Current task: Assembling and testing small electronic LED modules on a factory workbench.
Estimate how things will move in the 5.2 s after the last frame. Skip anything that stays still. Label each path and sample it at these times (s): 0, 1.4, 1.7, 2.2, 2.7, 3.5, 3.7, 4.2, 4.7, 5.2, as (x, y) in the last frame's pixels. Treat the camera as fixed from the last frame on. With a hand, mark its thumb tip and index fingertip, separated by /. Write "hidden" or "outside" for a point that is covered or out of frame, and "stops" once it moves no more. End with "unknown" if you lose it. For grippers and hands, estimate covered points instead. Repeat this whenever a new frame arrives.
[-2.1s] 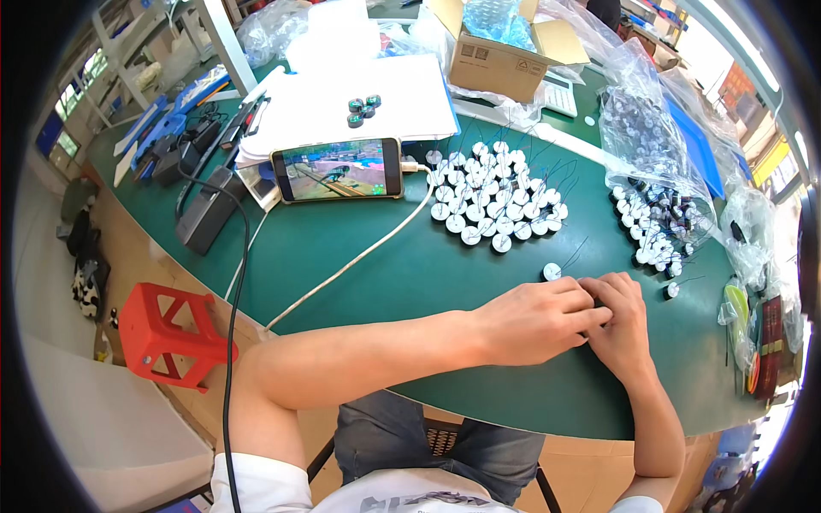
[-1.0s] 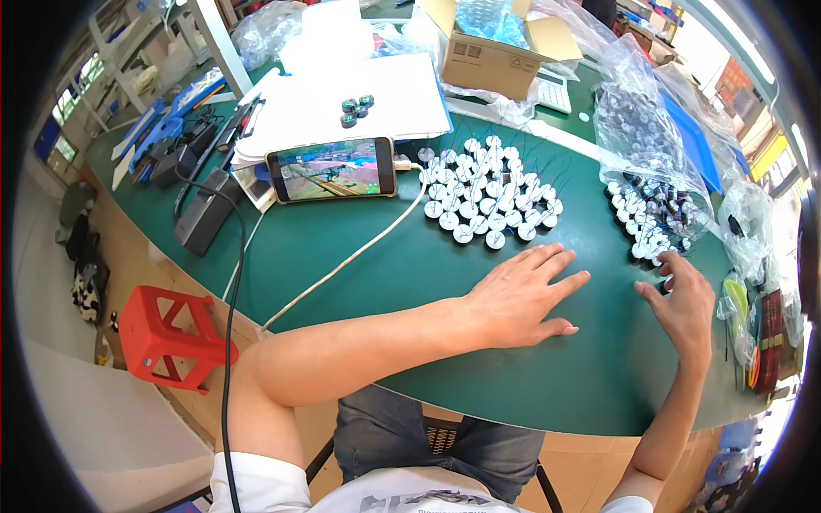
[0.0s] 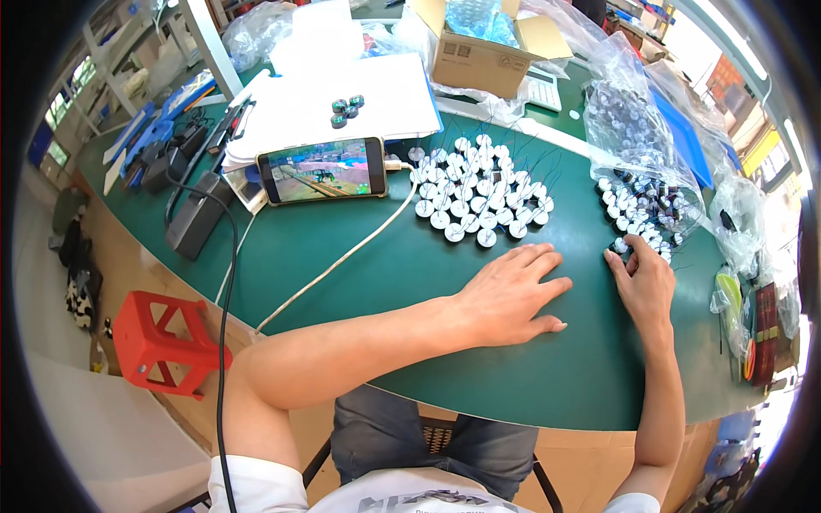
round white and black LED module with wires: (621, 245) (571, 291) (581, 292) (584, 285) (581, 288) (584, 276) (582, 277) (579, 282) stops
left hand: (556, 325)/(564, 281) (570, 304)/(578, 244) (572, 298)/(575, 239) (566, 289)/(569, 247) (565, 280)/(566, 247) (569, 282)/(569, 240) (566, 279)/(568, 244) (563, 273)/(563, 243) (568, 280)/(566, 249) (567, 283)/(568, 253)
right hand: (614, 254)/(626, 244) (574, 301)/(580, 272) (576, 298)/(590, 274) (575, 294)/(596, 272) (574, 293)/(594, 274) (576, 294)/(596, 263) (579, 292)/(598, 263) (577, 296)/(597, 272) (577, 297)/(596, 274) (573, 299)/(590, 277)

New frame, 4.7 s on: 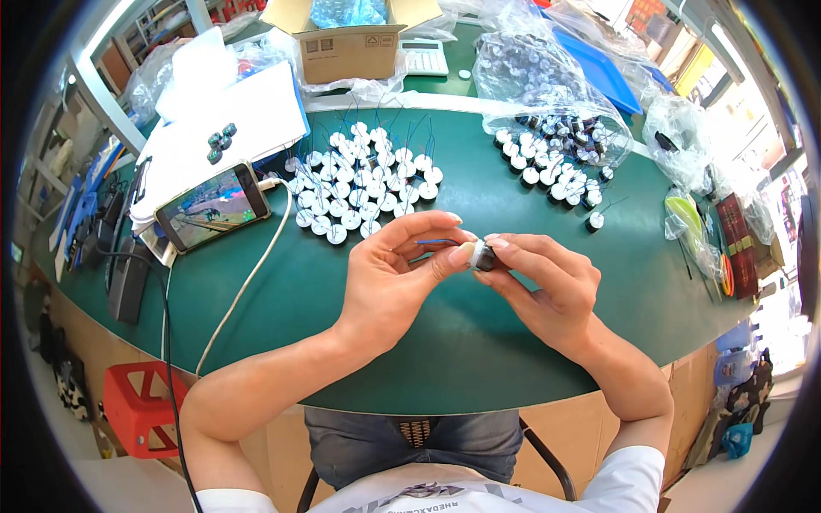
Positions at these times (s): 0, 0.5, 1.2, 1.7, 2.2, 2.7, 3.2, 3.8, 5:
left hand: (462, 256)/(455, 221) (461, 259)/(458, 224) (459, 260)/(456, 224) (470, 259)/(467, 217) (475, 260)/(473, 221) (482, 254)/(477, 209) (485, 261)/(481, 214) (479, 244)/(491, 223) (485, 286)/(479, 269)
right hand: (483, 270)/(494, 241) (480, 273)/(490, 245) (485, 271)/(495, 243) (492, 271)/(506, 242) (486, 276)/(496, 250) (496, 265)/(498, 243) (484, 267)/(498, 220) (475, 277)/(482, 250) (481, 263)/(479, 241)

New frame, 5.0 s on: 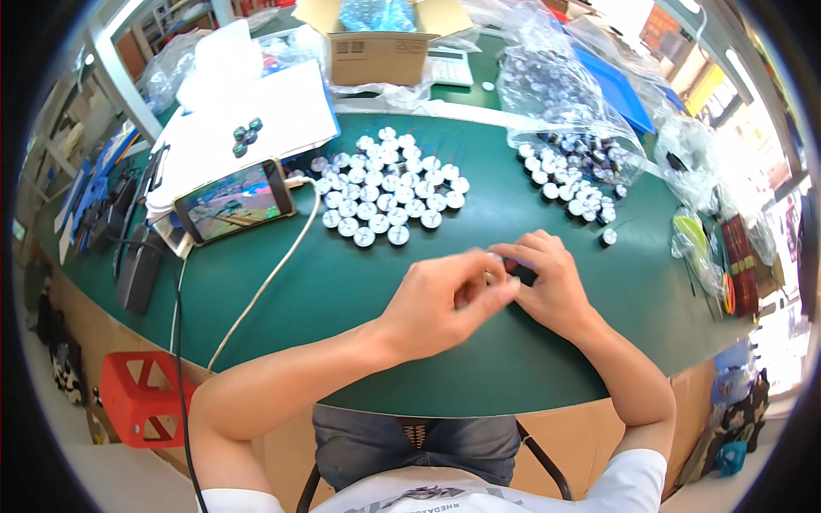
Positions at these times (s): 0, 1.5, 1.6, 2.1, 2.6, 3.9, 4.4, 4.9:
round white and black LED module with wires: (498, 264) (441, 226) stops
round white and black LED module with wires: (608, 237) (513, 270) (511, 271) (515, 263) (512, 265) (504, 270) (506, 269) (511, 266)
left hand: (506, 295)/(500, 278) (519, 289)/(512, 241) (518, 287)/(512, 240) (510, 260)/(505, 226) (515, 275)/(512, 233) (513, 280)/(514, 236) (513, 279)/(515, 238) (505, 267)/(502, 228)
right hand: (499, 273)/(498, 252) (511, 279)/(533, 205) (510, 277)/(530, 207) (499, 281)/(515, 224) (503, 281)/(505, 254) (507, 282)/(500, 256) (504, 284)/(503, 253) (502, 277)/(505, 251)

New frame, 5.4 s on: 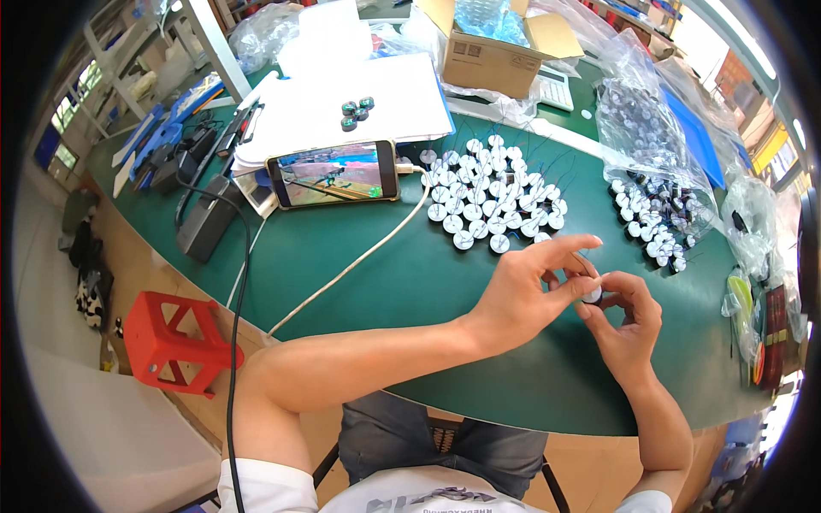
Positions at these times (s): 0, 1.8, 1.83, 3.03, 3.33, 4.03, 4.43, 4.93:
round white and black LED module with wires: (591, 292) (577, 279) (578, 279) (578, 278) (579, 277) (580, 287) (579, 287) (571, 280)
left hand: (589, 285)/(595, 240) (574, 268)/(569, 220) (574, 269)/(569, 220) (575, 272)/(569, 222) (573, 286)/(576, 227) (575, 289)/(596, 246) (574, 291)/(599, 261) (565, 272)/(588, 247)
right hand: (581, 301)/(597, 279) (581, 293)/(601, 271) (581, 294)/(601, 271) (581, 289)/(629, 247) (577, 289)/(601, 250) (569, 298)/(590, 245) (558, 305)/(580, 242) (565, 300)/(594, 234)

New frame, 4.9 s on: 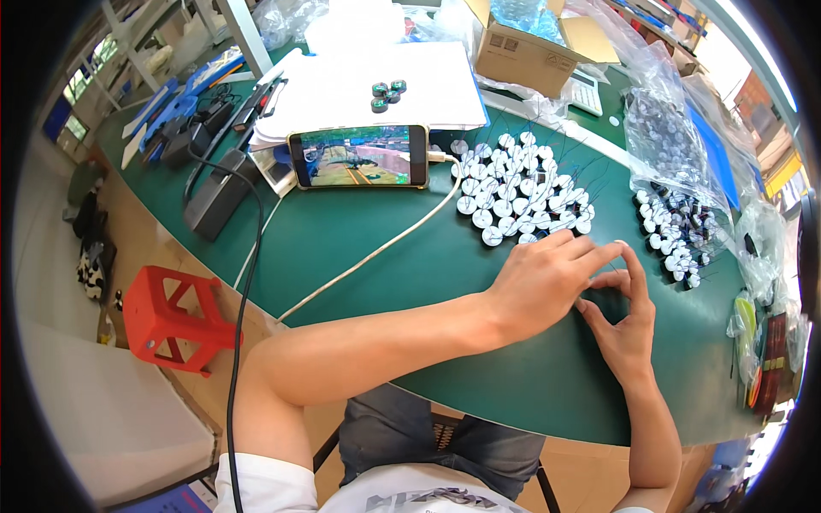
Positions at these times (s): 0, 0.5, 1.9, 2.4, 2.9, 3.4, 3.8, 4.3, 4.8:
round white and black LED module with wires: hidden hidden hidden (692, 276) (617, 286) (630, 287) (629, 281) (629, 279) (612, 288)
left hand: (589, 278)/(614, 255) (586, 376)/(617, 339) (593, 338)/(604, 292) (620, 315)/(622, 265) (613, 292)/(618, 257) (624, 296)/(624, 251) (624, 285)/(624, 249) (622, 275)/(621, 251) (615, 276)/(613, 252)
right hand: (583, 306)/(618, 243) (625, 284)/(652, 229) (673, 276)/(701, 243) (689, 282)/(731, 236) (612, 294)/(662, 247) (616, 291)/(626, 267) (621, 294)/(632, 268) (623, 289)/(632, 267) (605, 296)/(613, 272)

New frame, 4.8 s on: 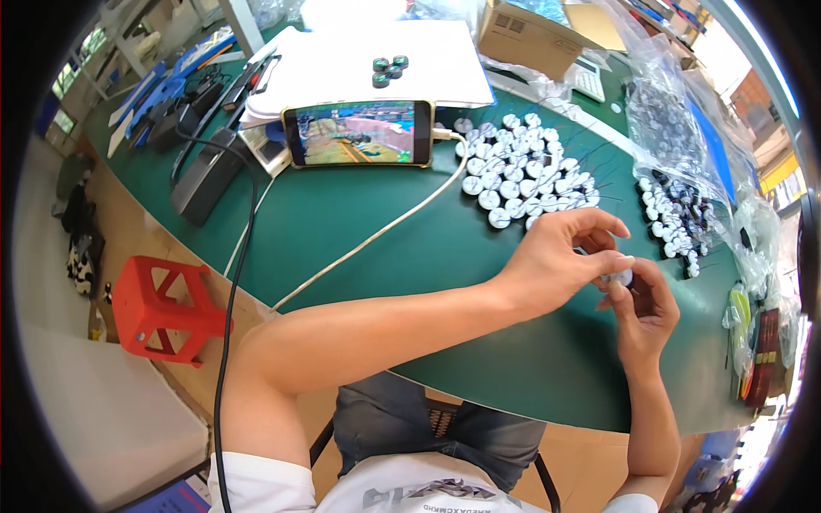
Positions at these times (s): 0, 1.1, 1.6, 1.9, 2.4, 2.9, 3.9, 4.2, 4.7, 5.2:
round white and black LED module with wires: (621, 276) (614, 268) (603, 264) (602, 266) (600, 267) (602, 272) (557, 245) (556, 234) (556, 234) hidden
left hand: (626, 263)/(622, 240) (621, 260)/(611, 220) (614, 255)/(605, 206) (613, 263)/(607, 212) (609, 260)/(608, 219) (611, 270)/(611, 232) (577, 249)/(607, 213) (599, 316)/(629, 311) (623, 296)/(631, 247) (627, 272)/(624, 229)
right hand: (613, 283)/(621, 259) (610, 282)/(632, 253) (606, 281)/(625, 255) (604, 285)/(631, 255) (609, 286)/(634, 256) (613, 287)/(636, 263) (675, 244)/(710, 215) (653, 248)/(699, 206) (616, 285)/(681, 248) (607, 286)/(638, 248)

